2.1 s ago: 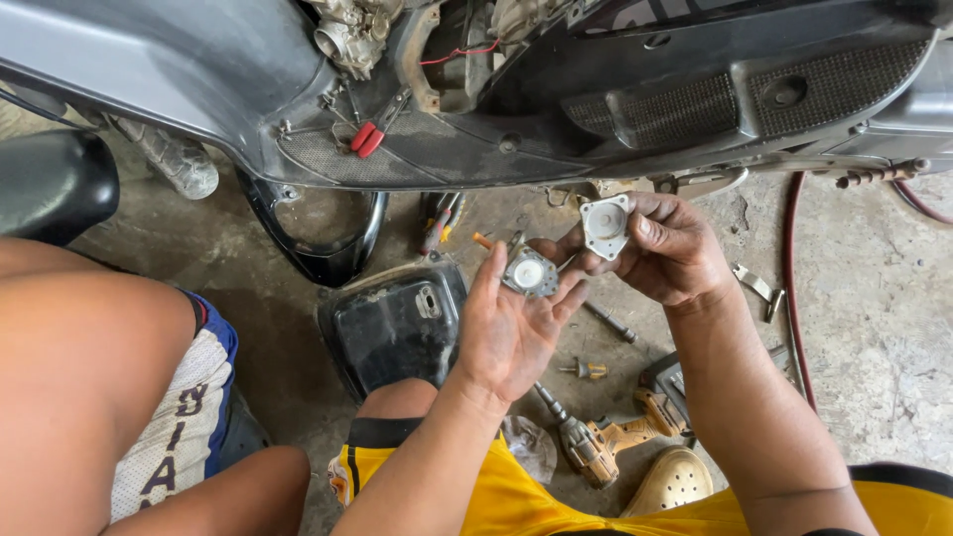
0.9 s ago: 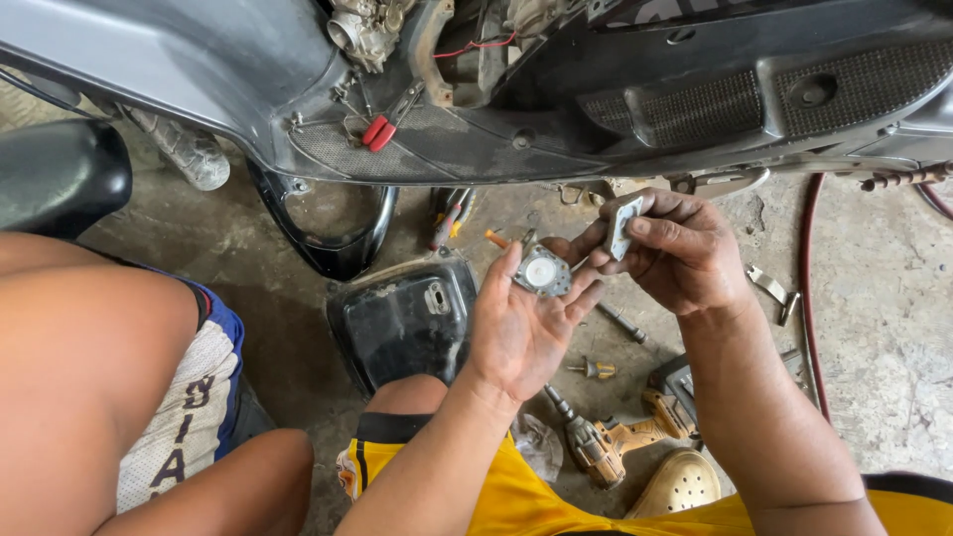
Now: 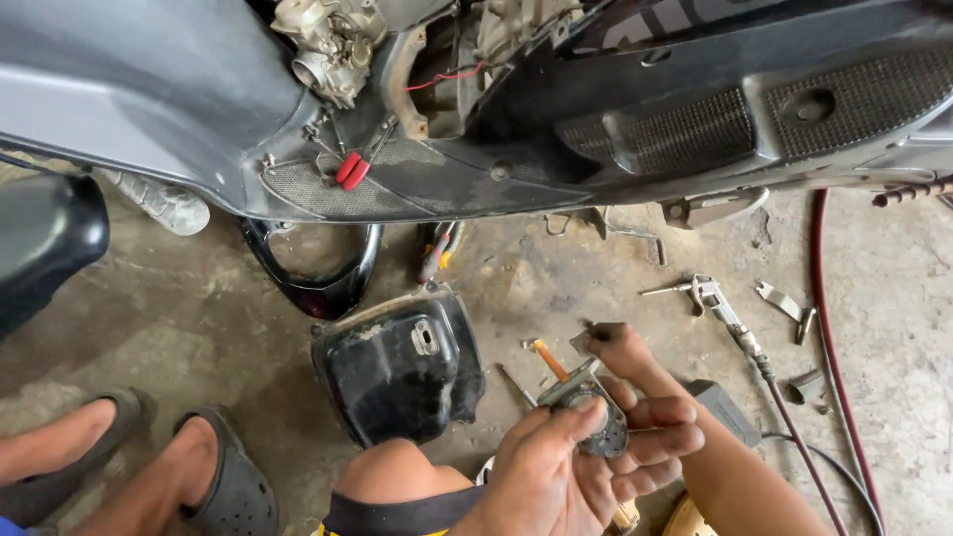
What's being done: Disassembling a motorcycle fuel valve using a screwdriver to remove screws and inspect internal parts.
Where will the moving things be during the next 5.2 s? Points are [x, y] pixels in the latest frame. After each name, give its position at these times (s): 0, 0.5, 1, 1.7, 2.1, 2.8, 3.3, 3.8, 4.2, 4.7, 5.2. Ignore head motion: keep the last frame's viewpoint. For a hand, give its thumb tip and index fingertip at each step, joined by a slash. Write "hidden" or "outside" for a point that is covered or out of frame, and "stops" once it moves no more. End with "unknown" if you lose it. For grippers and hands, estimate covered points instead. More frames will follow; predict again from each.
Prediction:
metal fuel valve body with orange tube: [585, 411] [466, 357] [458, 359] [581, 340] [581, 336] [579, 342] [583, 349] [596, 362] [602, 363] [592, 358] [605, 339]
square metal valve cover: [590, 341] [567, 304] [568, 312] stops
left hand: [598, 397]/[630, 399] [465, 356]/[491, 339] [429, 345]/[481, 337] [540, 302]/[608, 322] [557, 312]/[606, 324] [553, 325]/[612, 322] [599, 396]/[628, 338] [610, 396]/[652, 346] [591, 355]/[632, 348] [555, 324]/[629, 332] [569, 322]/[631, 317]
right hand: [580, 336]/[586, 340] [575, 306]/[570, 293] [695, 320]/[700, 322] [703, 319]/[699, 300] [638, 405]/[599, 336] [641, 426]/[623, 368] [657, 442]/[620, 384] [674, 422]/[651, 352] [665, 412]/[634, 339] [694, 368]/[694, 351] [699, 362]/[704, 346]

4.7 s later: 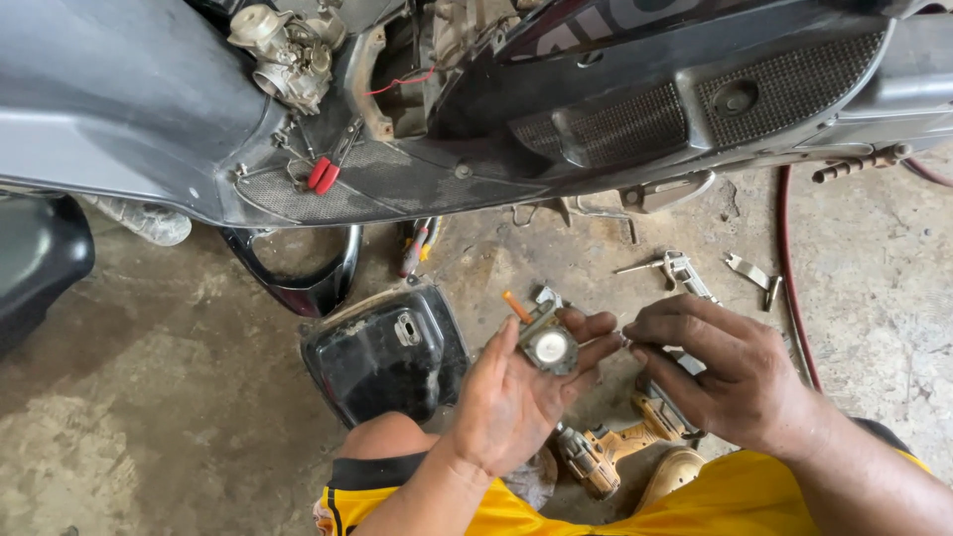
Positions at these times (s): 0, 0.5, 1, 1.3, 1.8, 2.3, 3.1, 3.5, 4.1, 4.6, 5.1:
metal fuel valve body with orange tube: [548, 345] [559, 327] [577, 356] [570, 341] [573, 352] [572, 351] [638, 502] [608, 411] [607, 376] [590, 370] [596, 370]
left hand: [513, 316]/[581, 320] [523, 315]/[584, 305] [564, 366]/[613, 339] [574, 372]/[594, 329] [576, 391]/[584, 335] [559, 381]/[584, 340] [595, 510]/[665, 442] [602, 455]/[623, 353] [604, 400]/[612, 326] [594, 384]/[598, 326] [605, 401]/[593, 331]
right hand: [635, 351]/[635, 335] [642, 344]/[646, 330] [657, 352]/[661, 335] [672, 361]/[665, 353] [623, 399]/[612, 361] [638, 378]/[616, 361] [678, 369]/[664, 349] [691, 374]/[671, 356] [637, 393]/[629, 336] stops

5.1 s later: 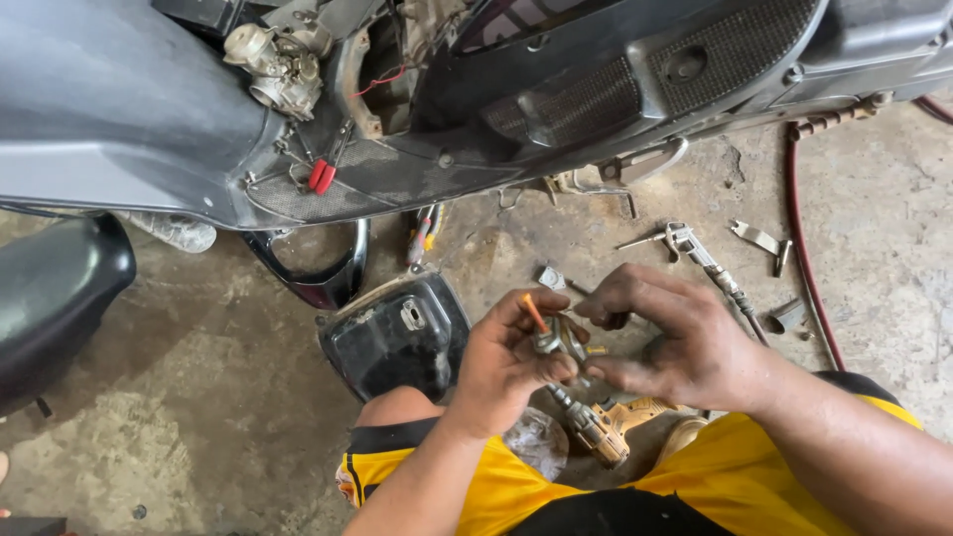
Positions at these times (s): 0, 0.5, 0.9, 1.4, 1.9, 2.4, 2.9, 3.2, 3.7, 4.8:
metal fuel valve body with orange tube: [563, 341] [550, 350] [555, 337] [534, 363] [555, 363] [559, 353] [562, 327] [560, 310] [455, 287] [502, 300]
left hand: [569, 369]/[562, 305] [531, 359]/[560, 313] [553, 345]/[547, 303] [512, 371]/[543, 316] [531, 381]/[562, 307] [549, 391]/[557, 299] [546, 348]/[549, 278] [555, 325]/[549, 263] [467, 301]/[452, 248] [506, 309]/[506, 269]
right hand: [591, 364]/[588, 313] [628, 318]/[618, 300] [610, 333]/[606, 322] [605, 361]/[599, 347] [607, 379]/[605, 352] [590, 380]/[590, 358] [581, 357]/[586, 343] [597, 311]/[608, 303] [556, 277]/[557, 269] [657, 246]/[687, 233]

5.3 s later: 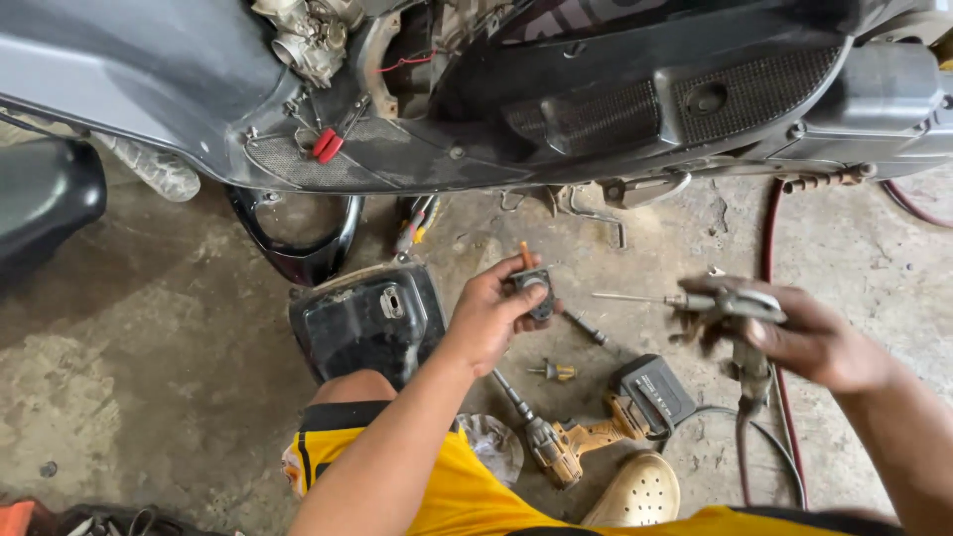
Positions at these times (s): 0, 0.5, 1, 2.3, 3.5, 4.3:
metal fuel valve body with orange tube: [533, 292] [513, 276] [515, 281] [532, 310] [545, 326] [545, 323]
metal air blow gun on a hose: [733, 307] [607, 363] [619, 358] [668, 291] [677, 275] [677, 275]
left hand: [542, 292]/[542, 259] [520, 273]/[518, 248] [527, 281]/[521, 252] [534, 309]/[539, 275] [539, 342]/[540, 290] [546, 351]/[542, 289]
right hand: [729, 336]/[677, 277] [591, 382]/[590, 335] [606, 372]/[603, 327] [655, 308]/[668, 285] [576, 330]/[573, 318] [566, 324]/[570, 316]

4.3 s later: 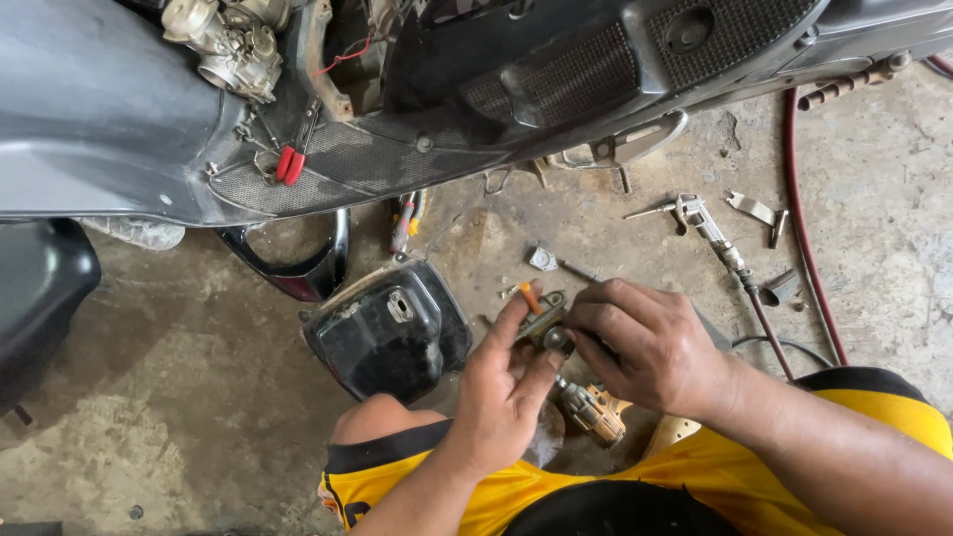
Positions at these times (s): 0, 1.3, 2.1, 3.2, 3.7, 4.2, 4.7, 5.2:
metal fuel valve body with orange tube: [548, 328] [544, 326] [550, 344] [545, 355] [536, 337] [548, 347] [543, 361] [543, 359]
left hand: [556, 355]/[539, 287] [546, 365]/[535, 282] [554, 382]/[550, 297] [542, 378]/[553, 321] [522, 354]/[533, 308] [541, 366]/[533, 303] [554, 381]/[545, 328] [544, 367]/[546, 335]
right hand: [569, 329]/[572, 319] [578, 336]/[574, 299] [578, 340]/[573, 341] [558, 345]/[562, 350] [563, 380]/[566, 350] [562, 352]/[554, 334] [560, 356]/[556, 350] [560, 350]/[556, 358]

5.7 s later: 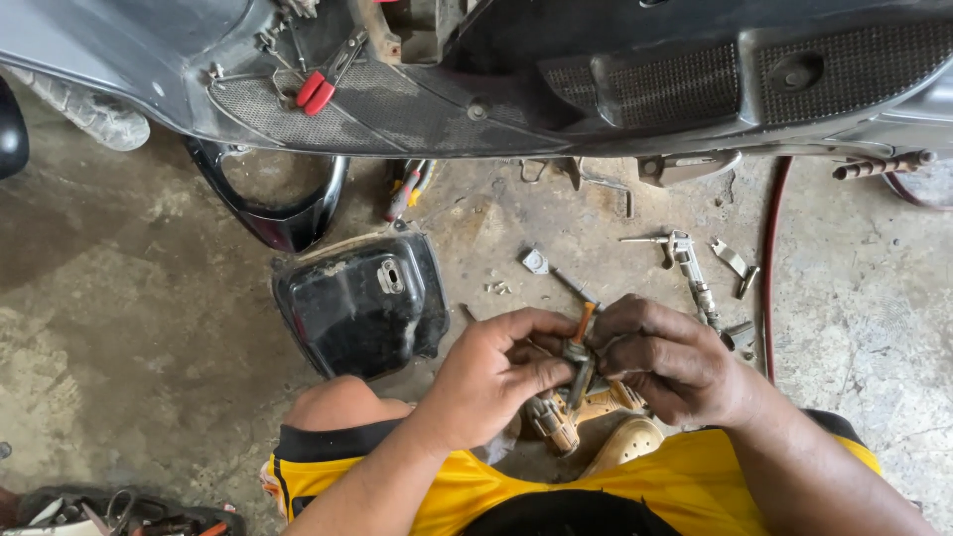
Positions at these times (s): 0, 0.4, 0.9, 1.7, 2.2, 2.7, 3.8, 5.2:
metal fuel valve body with orange tube: [579, 362] [580, 359] [581, 364] [584, 371] [582, 359] [584, 357] [562, 354] hidden
left hand: [573, 374]/[580, 335] [572, 369]/[581, 331] [574, 379]/[581, 337] [576, 383]/[583, 340] [576, 370]/[584, 331] [578, 372]/[585, 331] [565, 367]/[566, 335] [503, 243]/[480, 220]
right hand: [622, 355]/[609, 369] [615, 373]/[606, 365] [605, 373]/[618, 366] [611, 357]/[609, 359] [597, 356]/[600, 343] [609, 392]/[597, 331] [583, 361]/[584, 344] [611, 291]/[608, 260]

